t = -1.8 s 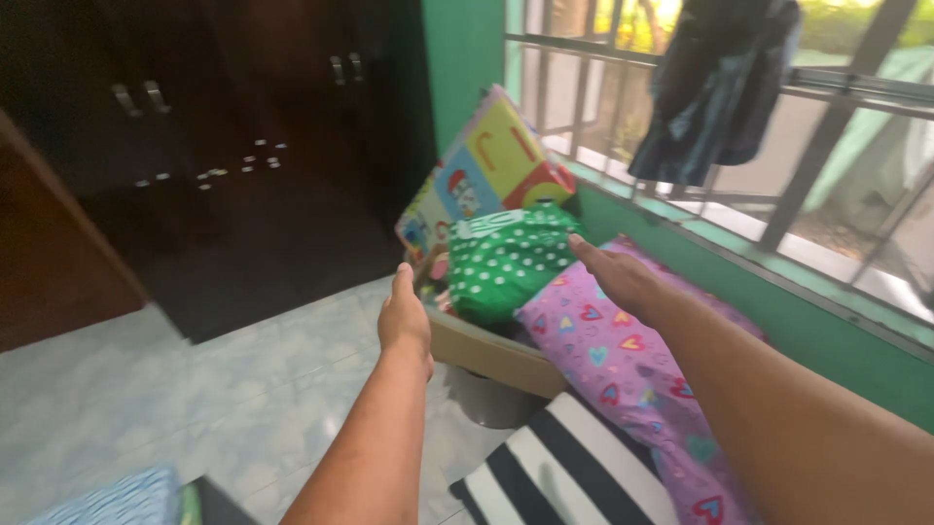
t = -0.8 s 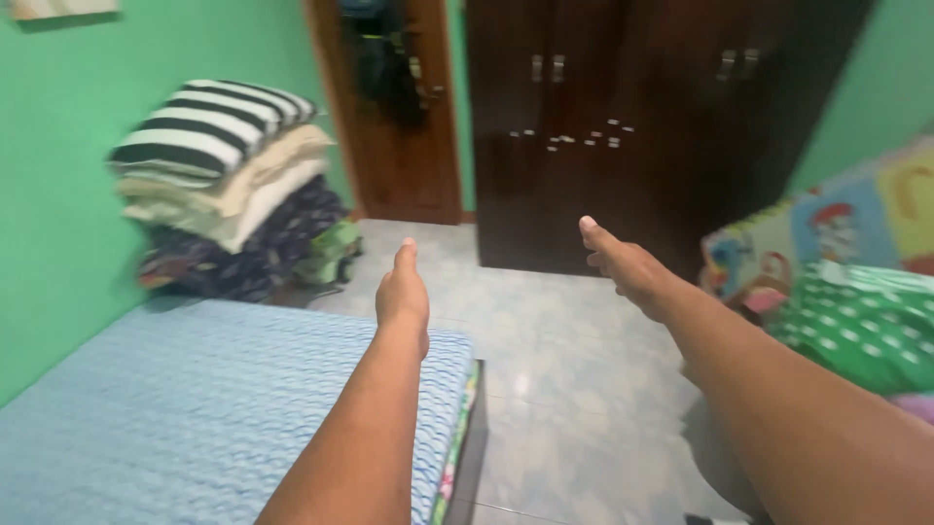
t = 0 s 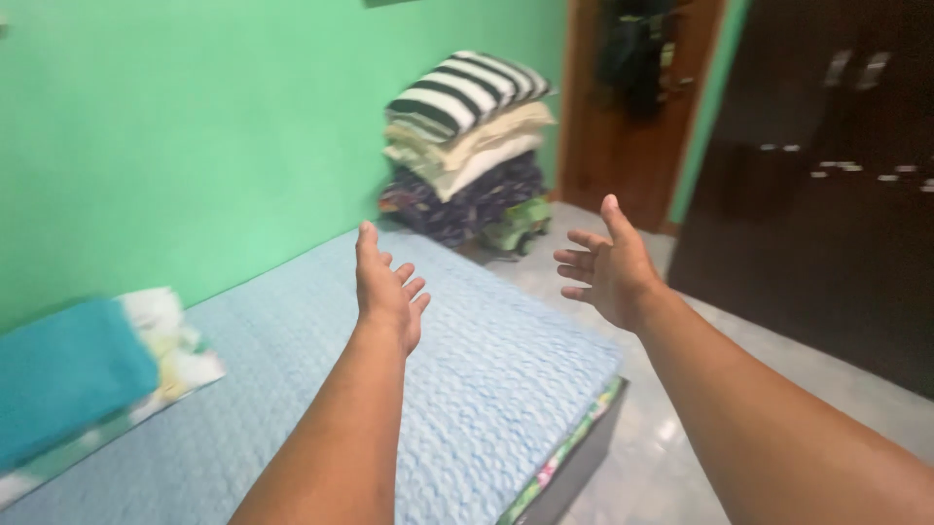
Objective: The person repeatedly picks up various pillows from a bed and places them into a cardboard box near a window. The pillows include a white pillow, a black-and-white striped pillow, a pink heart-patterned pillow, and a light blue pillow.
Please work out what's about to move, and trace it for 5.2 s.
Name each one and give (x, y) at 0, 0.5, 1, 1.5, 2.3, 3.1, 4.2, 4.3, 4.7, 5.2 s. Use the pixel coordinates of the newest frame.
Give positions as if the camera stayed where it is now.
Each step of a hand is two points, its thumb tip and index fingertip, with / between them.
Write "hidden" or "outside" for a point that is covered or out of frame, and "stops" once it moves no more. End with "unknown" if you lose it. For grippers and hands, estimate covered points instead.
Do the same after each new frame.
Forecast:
left hand: (367, 226)/(380, 256) (167, 277)/(218, 302) outside outside unknown
right hand: (608, 199)/(569, 236) (458, 214)/(425, 255) (238, 239)/(230, 286) outside outside outside outside outside outside outside

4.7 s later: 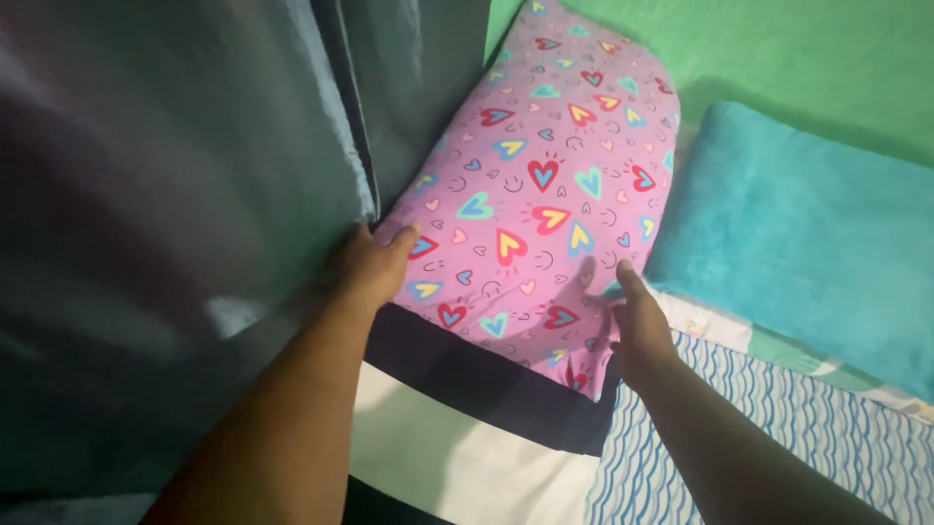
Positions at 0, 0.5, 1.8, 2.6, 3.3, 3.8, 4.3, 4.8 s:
pink heart-patterned pillow: (540, 197) (552, 181) (519, 284) (491, 316) (515, 363) (529, 347) (551, 381) outside
left hand: (416, 227)/(363, 220) (401, 241)/(392, 243) (308, 363)/(295, 353) (313, 463)/(292, 450) (422, 267)/(397, 267) (489, 272)/(398, 243) (488, 261)/(479, 265) (761, 342)/(723, 342)
right hand: (628, 273)/(612, 289) (604, 313)/(593, 320) (647, 430)/(628, 430) (592, 494)/(579, 494) (708, 363)/(695, 369) (657, 317)/(611, 329) (689, 334)/(673, 355) outside

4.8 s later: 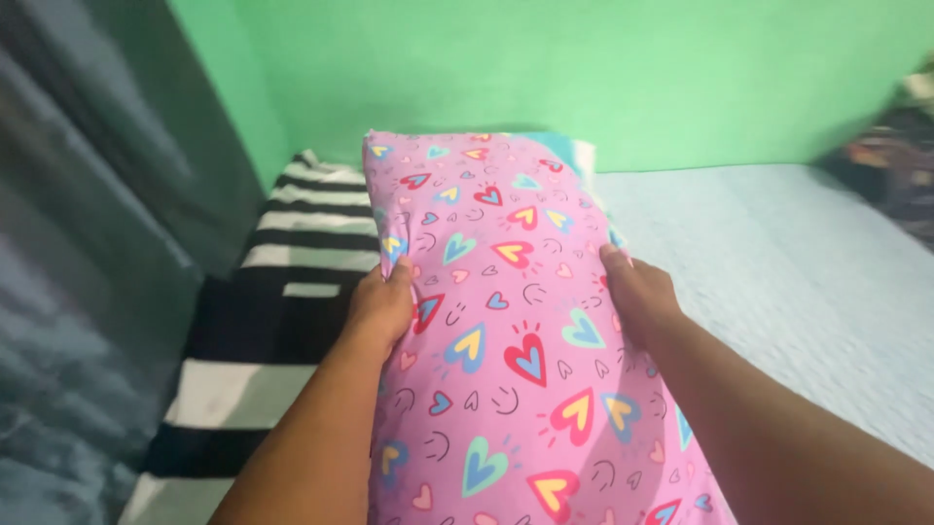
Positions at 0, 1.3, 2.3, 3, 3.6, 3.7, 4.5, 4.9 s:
pink heart-patterned pillow: (518, 350) outside hidden hidden hidden hidden hidden hidden
left hand: (406, 261)/(411, 275) outside unknown

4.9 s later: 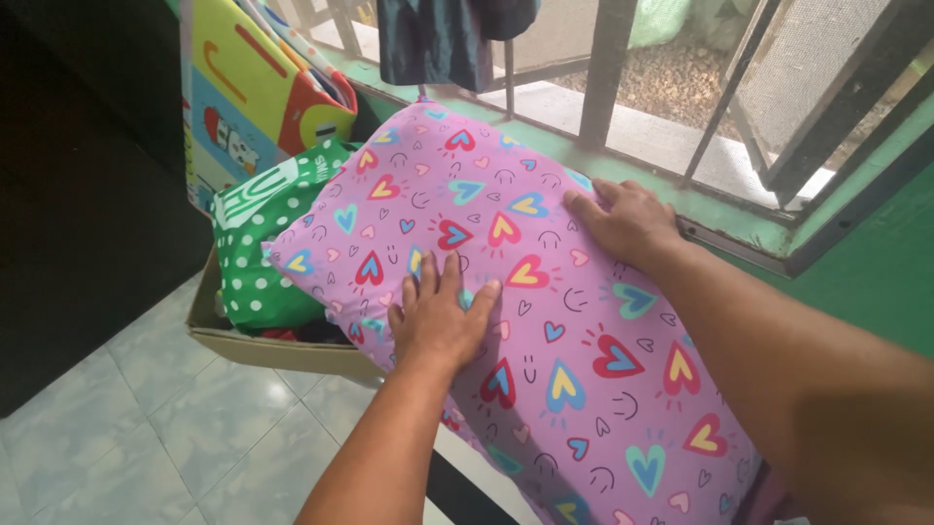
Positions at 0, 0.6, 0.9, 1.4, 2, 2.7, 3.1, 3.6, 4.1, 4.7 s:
pink heart-patterned pillow: (555, 328) (557, 318) (561, 346) hidden hidden hidden hidden hidden hidden hidden
left hand: (494, 288)/(450, 253) (493, 279)/(444, 242) (477, 260)/(423, 226) (232, 194)/(272, 195) outside unknown
right hand: (568, 200)/(597, 185) (563, 191)/(592, 179) (577, 163)/(606, 150) (595, 49)/(537, 119) outside/(144, 170) unknown

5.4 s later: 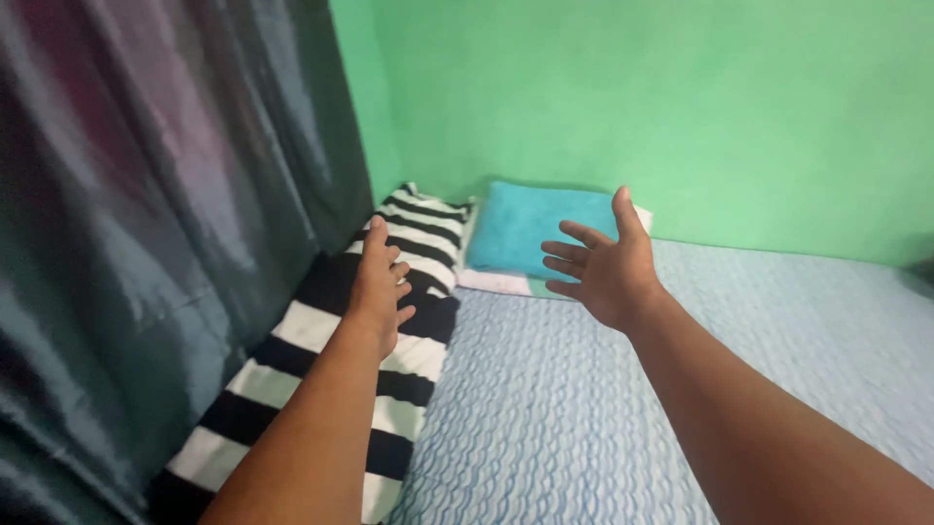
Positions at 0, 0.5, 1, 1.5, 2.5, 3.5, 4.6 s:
navy-and-white wide-striped pillow: (314, 372) (314, 372) (314, 372) (314, 372) (314, 372) (380, 396) (353, 350)
left hand: (377, 224)/(393, 250) (269, 254)/(290, 283) (239, 279)/(261, 305) (293, 300)/(304, 323) (340, 380)/(320, 399) (332, 400)/(323, 405) (307, 308)/(286, 330)
right hand: (625, 191)/(561, 229) (485, 205)/(444, 241) (421, 228)/(398, 263) (424, 257)/(413, 290) (429, 334)/(433, 365) (466, 381)/(489, 404) (459, 313)/(462, 332)

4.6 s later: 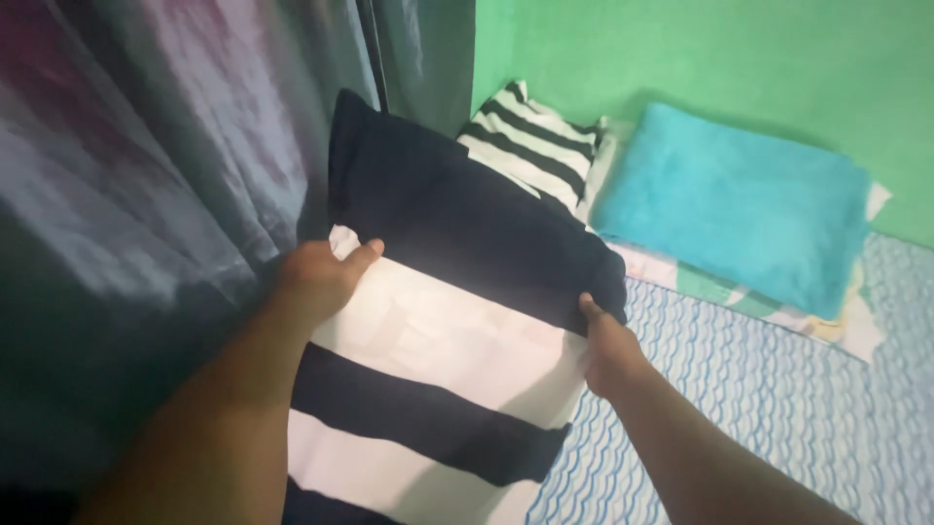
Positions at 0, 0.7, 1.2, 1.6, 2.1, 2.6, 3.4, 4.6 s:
left hand: (378, 247)/(346, 266) (550, 168)/(470, 201) outside/(818, 190) outside unknown
right hand: (589, 294)/(581, 314) outside/(901, 226) outside unknown

